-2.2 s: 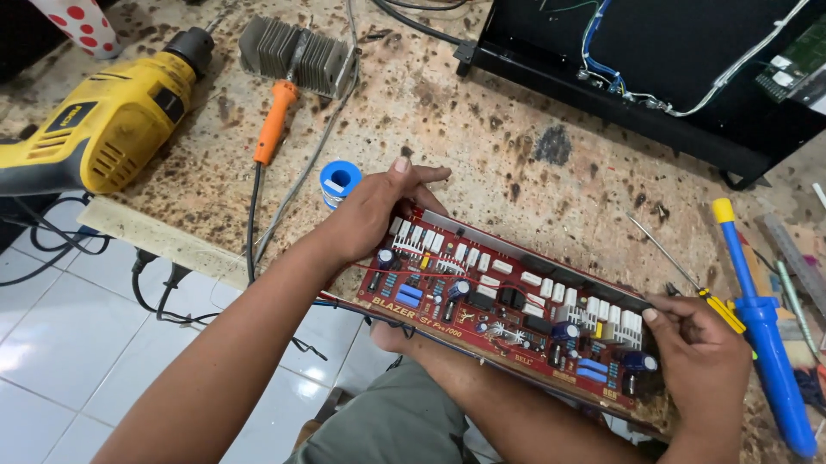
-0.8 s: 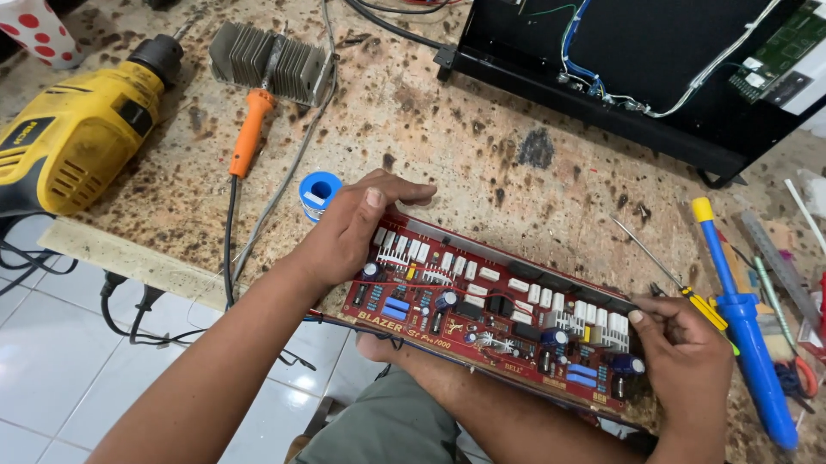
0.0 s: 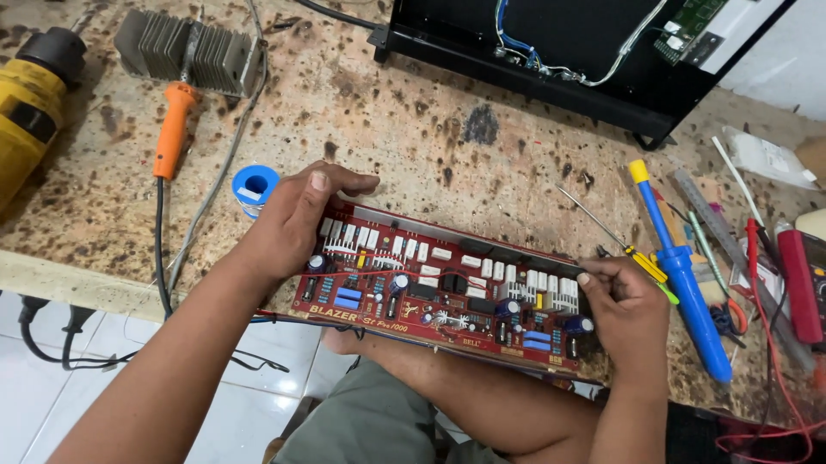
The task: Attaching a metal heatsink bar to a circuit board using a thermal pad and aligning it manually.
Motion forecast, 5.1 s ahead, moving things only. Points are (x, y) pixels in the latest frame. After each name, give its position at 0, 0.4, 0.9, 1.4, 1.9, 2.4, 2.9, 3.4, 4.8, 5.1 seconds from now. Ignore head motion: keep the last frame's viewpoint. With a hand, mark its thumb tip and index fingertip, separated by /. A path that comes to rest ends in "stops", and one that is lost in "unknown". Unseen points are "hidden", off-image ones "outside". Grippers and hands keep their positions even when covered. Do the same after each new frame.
long gray metal heatsink bar: (471, 244) (472, 243) (472, 243) (472, 243) (462, 241) (491, 245) (497, 247) (497, 249) (508, 252) (509, 252)
left hand: (318, 169)/(368, 183) (318, 167)/(368, 186) (320, 168)/(369, 191) (334, 169)/(372, 193) (373, 176)/(386, 174) (475, 248)/(473, 246) (482, 247)/(475, 246) (480, 246)/(467, 249) (489, 251)/(484, 248) (487, 250)/(483, 248)
right hand: (583, 274)/(584, 265) (582, 273)/(582, 264) (583, 272)/(583, 263) (584, 272)/(582, 261) (578, 275)/(577, 266) (584, 272)/(581, 262) (585, 272)/(583, 264) (577, 269)/(577, 261) (615, 267)/(593, 253) (623, 265)/(602, 246)

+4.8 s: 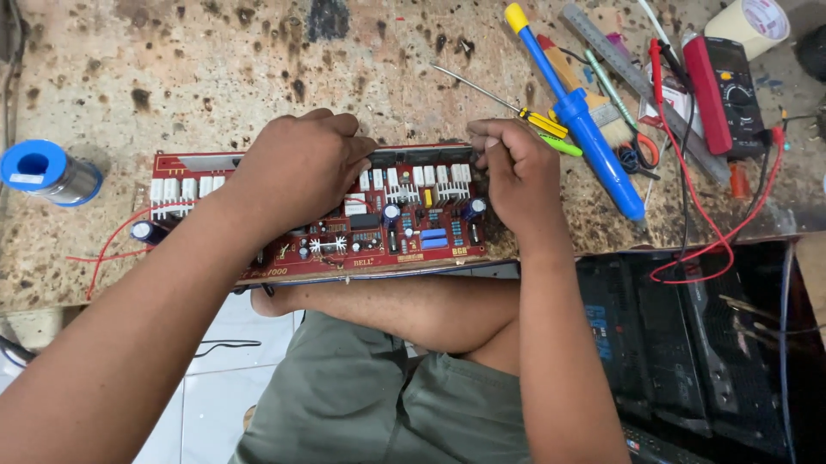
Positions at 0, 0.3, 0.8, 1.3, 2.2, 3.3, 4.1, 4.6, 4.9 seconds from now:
long gray metal heatsink bar: (381, 156) (382, 156) (384, 153) (382, 154) (333, 160) (333, 158) (337, 155) stops
left hand: (359, 162)/(357, 161) (357, 161)/(358, 161) (367, 169)/(366, 144) (361, 174)/(367, 152) (405, 402)/(410, 392) outside (400, 410)/(412, 410) (396, 401)/(411, 388) (395, 397)/(410, 386)
right hand: (496, 136)/(472, 129) (502, 131)/(478, 117) (503, 127)/(483, 110) (486, 130)/(470, 118) (459, 147)/(448, 147) (470, 141)/(451, 147) stops

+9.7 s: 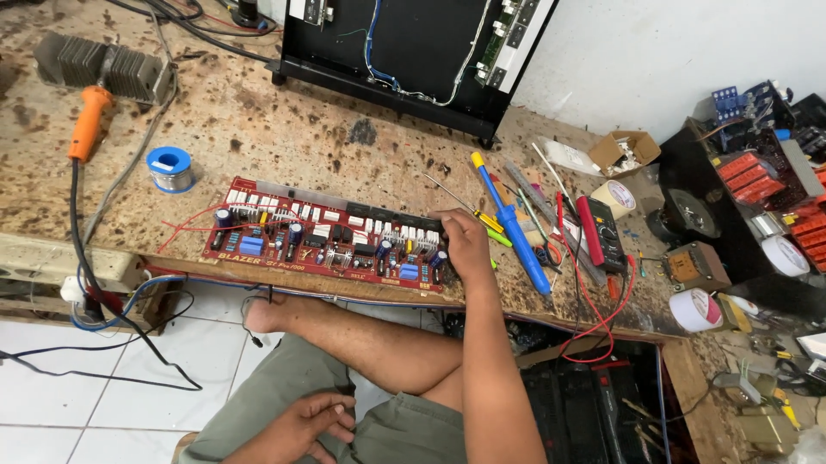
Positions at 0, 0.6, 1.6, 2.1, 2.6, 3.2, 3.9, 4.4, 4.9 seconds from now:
long gray metal heatsink bar: (351, 209) (351, 207) (351, 207) (350, 208) (353, 210) (374, 215) stops
left hand: (342, 404)/(355, 403) (341, 401)/(354, 400) (342, 401)/(355, 401) (342, 401)/(355, 401) (345, 279)/(359, 271) (358, 216)/(365, 209) (354, 215)/(364, 212) stops
right hand: (446, 218)/(429, 214) (447, 218)/(429, 214) (446, 217)/(429, 214) (446, 218)/(428, 215) (446, 219)/(431, 217) (454, 221)/(437, 215) (453, 220)/(434, 212) (491, 217)/(486, 203) (494, 217)/(489, 204)

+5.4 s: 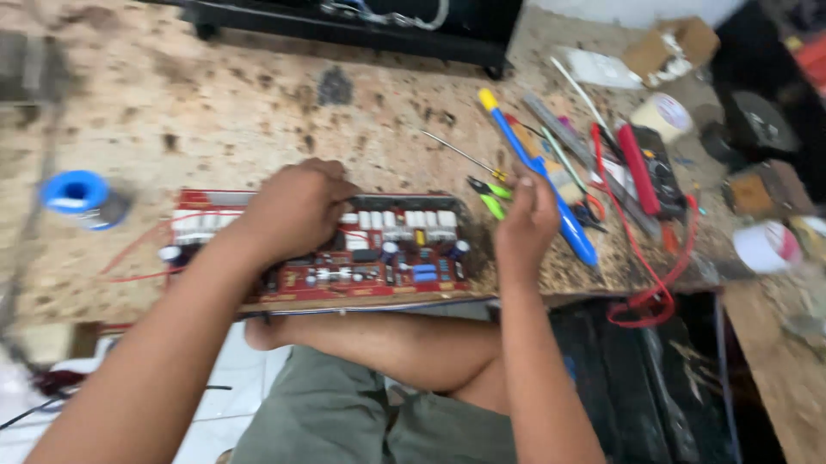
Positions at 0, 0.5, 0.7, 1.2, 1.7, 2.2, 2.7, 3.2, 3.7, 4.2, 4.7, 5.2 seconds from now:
light green pen: (564, 159) (564, 159) (564, 159) (564, 159) (564, 159) (555, 147) (583, 130) (491, 216) (435, 212) (426, 209) (438, 208) (476, 217)
left hand: (346, 207)/(349, 203) (332, 202)/(353, 202) (330, 201)/(347, 202) (347, 208)/(343, 211) stops
right hand: (523, 182)/(513, 164) (503, 177)/(491, 170) (497, 174)/(486, 167) (518, 181)/(515, 165) (582, 191)/(584, 173) (573, 167)/(570, 159) (585, 162)/(589, 157) (464, 183)/(459, 176) (409, 209)/(406, 197) (406, 205)/(399, 197) (418, 195)/(407, 184) (439, 206)/(436, 188)

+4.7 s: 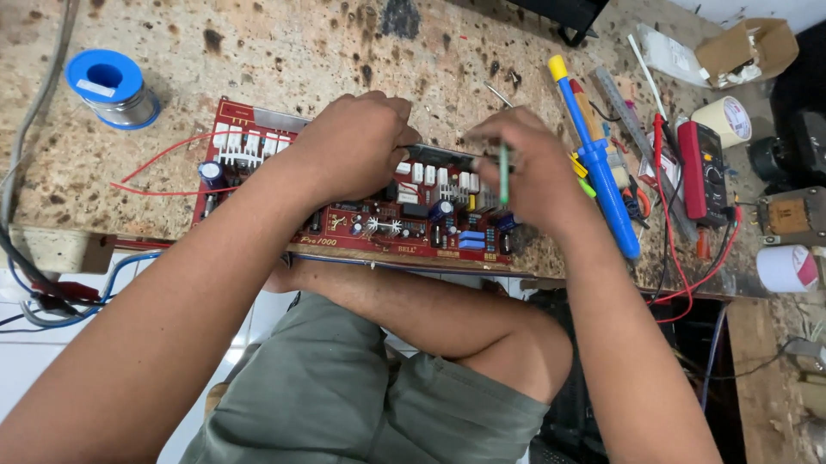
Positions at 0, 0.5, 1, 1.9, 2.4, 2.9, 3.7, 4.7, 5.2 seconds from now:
long gray metal heatsink bar: (419, 151) (422, 151) (410, 151) (442, 158) stops
light green pen: (503, 173) (537, 189) (523, 190) (605, 201) (573, 233) (558, 218) (542, 218) (528, 215) (522, 212)
left hand: (401, 148)/(397, 151) (397, 149)/(402, 149) (414, 128)/(418, 149) (431, 155)/(425, 155) (435, 157)/(436, 156) (433, 158)/(427, 160) (436, 157)/(437, 156) (434, 157)/(427, 161) (438, 157)/(438, 152)
right hand: (487, 153)/(479, 138) (500, 170)/(504, 150) (484, 169)/(487, 156) (637, 192)/(599, 145) (571, 217)/(572, 204) (552, 216)/(560, 206) (546, 218)/(537, 214) (532, 214)/(524, 205) (525, 215)/(516, 197)

